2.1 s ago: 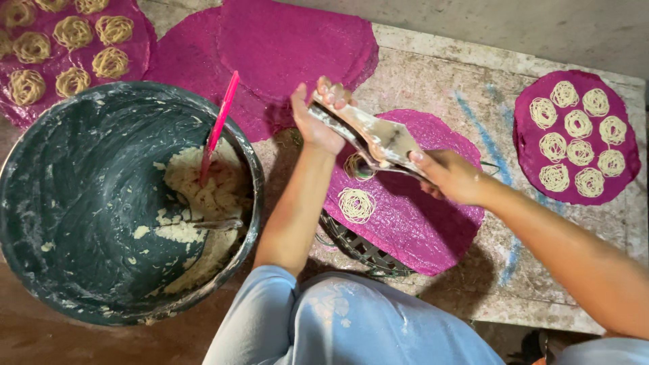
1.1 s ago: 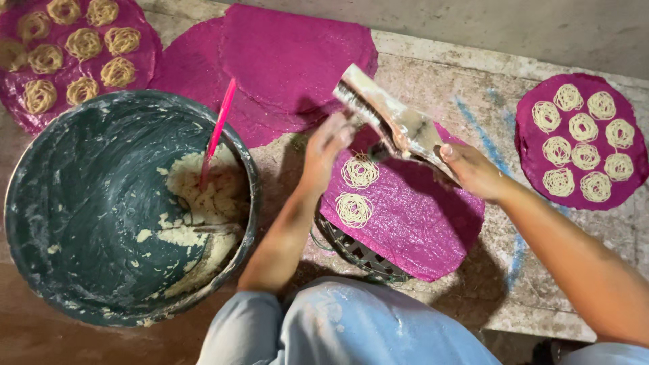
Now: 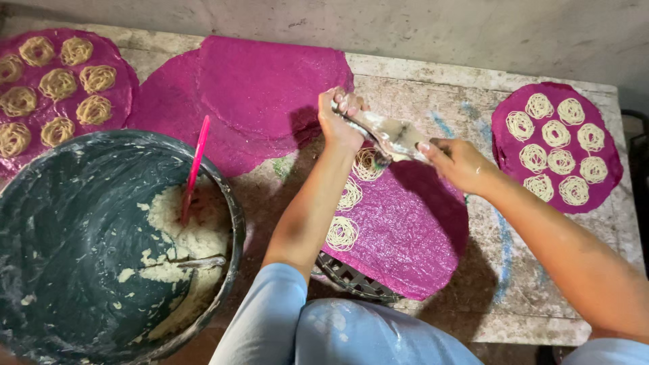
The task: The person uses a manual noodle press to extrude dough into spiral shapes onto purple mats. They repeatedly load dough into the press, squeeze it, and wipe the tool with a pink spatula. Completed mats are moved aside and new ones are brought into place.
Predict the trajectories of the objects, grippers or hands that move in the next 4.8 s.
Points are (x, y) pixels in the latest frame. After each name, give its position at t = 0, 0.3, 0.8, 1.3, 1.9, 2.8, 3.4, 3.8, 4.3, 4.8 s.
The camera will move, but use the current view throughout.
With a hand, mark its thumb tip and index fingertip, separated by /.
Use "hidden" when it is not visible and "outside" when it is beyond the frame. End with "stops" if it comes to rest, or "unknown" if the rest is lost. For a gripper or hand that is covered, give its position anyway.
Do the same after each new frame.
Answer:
wooden noodle press: (387, 137) (390, 125) (412, 107) (297, 357) (70, 364) (13, 307) outside (14, 308) (57, 256) outside
metal spoon: (198, 264) (198, 264) hidden hidden hidden (189, 232) (176, 306) (129, 262) (67, 279) (119, 215)
left hand: (331, 80)/(335, 98) (330, 78)/(361, 81) (358, 124)/(357, 106) (322, 350)/(329, 304) outside/(82, 335) (51, 310)/outside (24, 317)/outside (48, 319)/outside (94, 271)/(71, 254) (23, 274)/outside
right hand: (420, 148)/(426, 161) (423, 140)/(425, 148) (430, 129)/(433, 147) outside/(360, 321) (224, 337)/(239, 302) (212, 232)/(213, 223) (180, 303)/(183, 295) (142, 272)/(153, 255) (123, 287)/(68, 274) (178, 235)/(154, 220)

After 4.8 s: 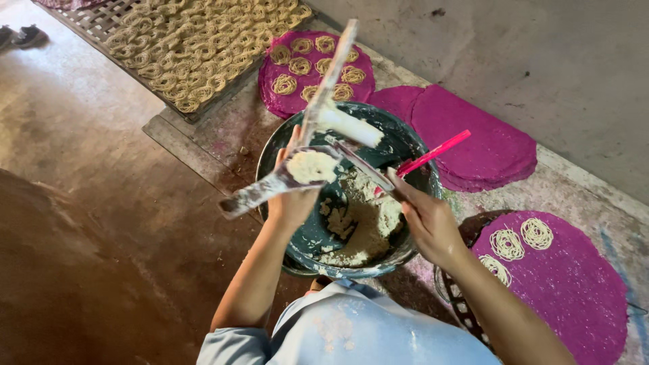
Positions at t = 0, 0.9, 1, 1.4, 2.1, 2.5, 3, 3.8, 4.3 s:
wooden noodle press: (312, 152) (357, 189) (361, 198) (357, 187) (359, 153) (407, 200) outside outside (607, 351)
metal spoon: (370, 170) (386, 204) (383, 205) (387, 204) (375, 208) (388, 218) (403, 228) stops
round purple mat: (553, 289) (553, 289) (553, 289) (553, 289) (553, 289) (553, 289) (553, 289) (534, 287) (526, 284)
black plastic basket: (469, 289) (469, 289) (469, 289) (469, 289) (469, 289) (469, 289) (469, 289) (477, 312) (479, 310)
left hand: (323, 172)/(318, 145) (352, 200)/(350, 155) (358, 220)/(367, 178) (351, 211)/(361, 172) (348, 175)/(359, 132) (368, 236)/(383, 226) outside/(494, 354) (474, 302)/(457, 255) (497, 253)/(472, 212)
right hand: (408, 206)/(395, 186) (402, 210)/(395, 208) (398, 224)/(390, 214) (437, 228)/(414, 205) (391, 237)/(393, 215) (452, 269)/(486, 229) outside outside outside

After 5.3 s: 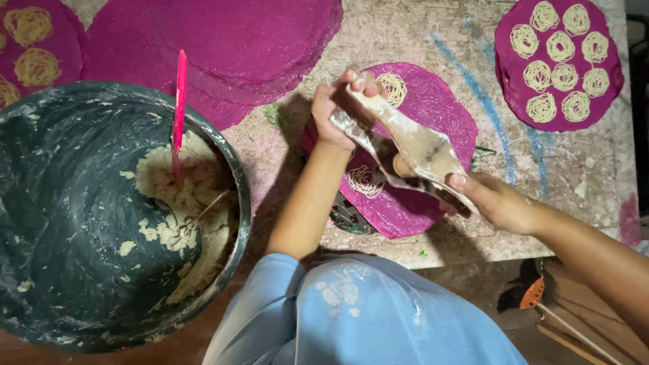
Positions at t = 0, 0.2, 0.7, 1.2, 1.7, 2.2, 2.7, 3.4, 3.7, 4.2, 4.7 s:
wooden noodle press: (411, 154) (399, 157) (410, 148) (404, 171) (177, 243) (153, 243) (151, 239) (31, 327) (96, 292) (401, 223) (390, 169)
spiral noodle nest: (365, 180) (365, 180) (365, 180) (362, 177) (359, 175) (360, 175) (375, 162) (340, 244) hidden hidden hidden
left hand: (328, 82)/(347, 83) (321, 81)/(337, 82) (339, 81)/(367, 84) (367, 198)/(352, 168) (201, 214)/(191, 199) (191, 218)/(181, 203) (190, 224)/(179, 205) (74, 259)/(30, 247) (158, 269)/(104, 248) (254, 178)/(347, 120) (305, 100)/(324, 103)
right hand: (457, 181)/(450, 207) (442, 181)/(434, 213) (455, 172)/(439, 197) (456, 215)/(419, 212) (356, 191)/(367, 152) (356, 184)/(361, 173) (369, 167)/(375, 153) (334, 271)/(338, 258) (257, 247)/(236, 208) (474, 237)/(427, 250) (424, 187)/(424, 213)

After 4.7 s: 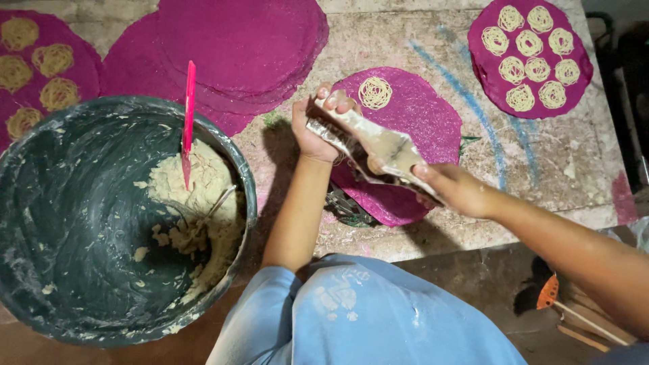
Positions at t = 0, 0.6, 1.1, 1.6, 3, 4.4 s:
wooden noodle press: (383, 154) (386, 151) (395, 134) (418, 163) (427, 162) (398, 103)
black plastic basket: (350, 206) (350, 206) (350, 206) (357, 210) (311, 193) (311, 193)
left hand: (302, 96)/(318, 97) (308, 96)/(323, 100) (340, 114)/(362, 124) (328, 126)/(368, 111) (360, 117)/(388, 123) (323, 60)/(342, 69)
right hand: (417, 169)/(421, 197) (423, 165)/(430, 201) (428, 148)/(422, 170) (463, 181)/(445, 212) (463, 181)/(451, 188) (430, 114)/(433, 122)

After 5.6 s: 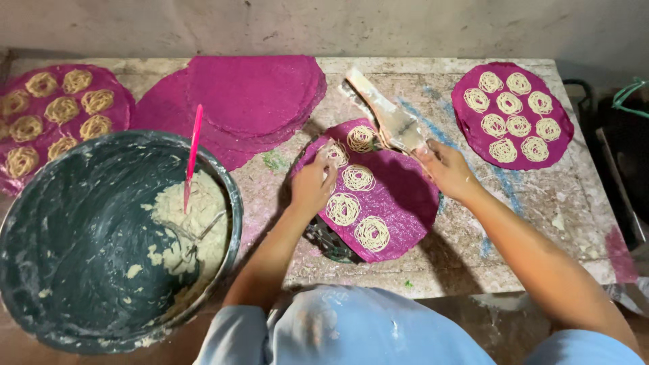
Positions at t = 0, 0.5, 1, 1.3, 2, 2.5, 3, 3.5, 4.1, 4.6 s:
wooden noodle press: (396, 124) (268, 339) (88, 305) (42, 294) (13, 292) (17, 279) outside (18, 262) (43, 260) outside
pink spatula: (193, 157) (193, 157) (193, 157) (191, 156) (187, 153) (207, 127) (271, 186) (217, 195) (215, 208) (223, 207)
dark green basin of dough: (120, 241) (120, 241) (120, 241) (120, 241) (120, 241) (120, 241) (132, 222) (149, 217) (155, 214) (136, 219)
left hand: (338, 161)/(331, 135) (267, 332)/(282, 300) (78, 312)/(91, 296) (62, 338)/(91, 317) (45, 291)/(26, 287) (47, 279)/(32, 274) (27, 285)/(14, 281) (52, 259)/(40, 254) (77, 264)/(58, 258) (1, 279)/(22, 253)
right hand: (414, 145)/(417, 145) (324, 334)/(291, 272) (217, 289)/(218, 260) (97, 195)/(79, 200) (188, 172)/(179, 168) (207, 156)/(206, 126) (256, 202)/(280, 182) (214, 203)/(214, 193) (190, 247)/(196, 238) (225, 213)/(231, 199)

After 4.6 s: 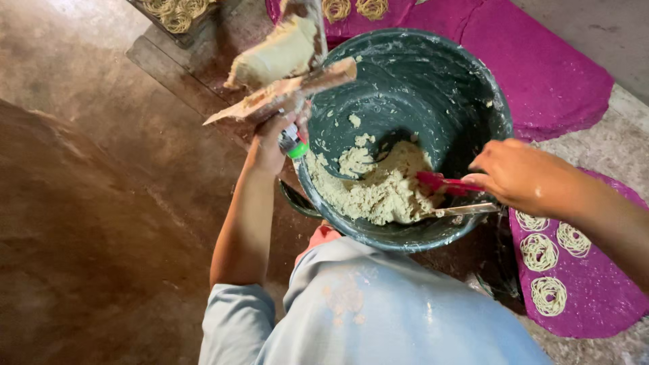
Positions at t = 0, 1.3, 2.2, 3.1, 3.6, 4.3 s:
wooden noodle press: (284, 83) (300, 89) (309, 75) (317, 75) (318, 75) (312, 81)
pink spatula: (472, 186) (429, 99) (355, 144) (447, 177) (436, 100) (404, 134)
left hand: (291, 114)/(304, 100) (316, 108)/(317, 102) (328, 92)/(325, 77) (331, 97)/(327, 84) (332, 100)/(329, 83) (329, 104)/(326, 88)
right hand: (467, 192)/(476, 181) (424, 104)/(416, 103) (355, 166)/(336, 173) (438, 190)/(429, 184) (426, 106)/(424, 104) (403, 150)/(406, 149)

